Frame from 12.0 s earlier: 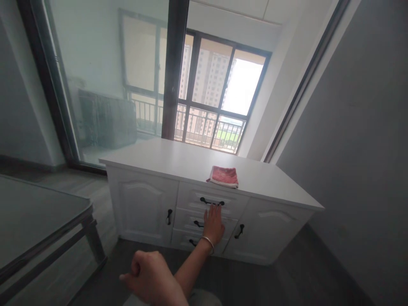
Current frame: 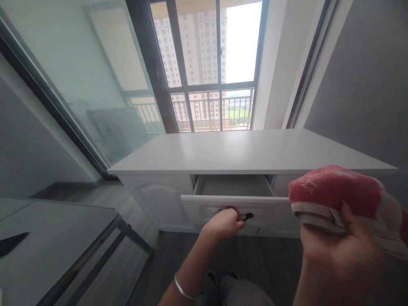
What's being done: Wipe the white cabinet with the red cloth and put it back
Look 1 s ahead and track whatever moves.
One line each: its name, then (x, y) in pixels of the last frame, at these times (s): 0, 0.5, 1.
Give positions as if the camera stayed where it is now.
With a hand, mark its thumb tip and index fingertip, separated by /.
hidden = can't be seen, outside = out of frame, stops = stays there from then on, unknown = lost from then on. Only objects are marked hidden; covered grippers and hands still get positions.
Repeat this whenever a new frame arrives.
white drawer with black handle: (236, 212) (232, 187) (232, 188)
left hand: (242, 226)/(242, 231) (233, 194)/(239, 195) (242, 228)/(243, 219)

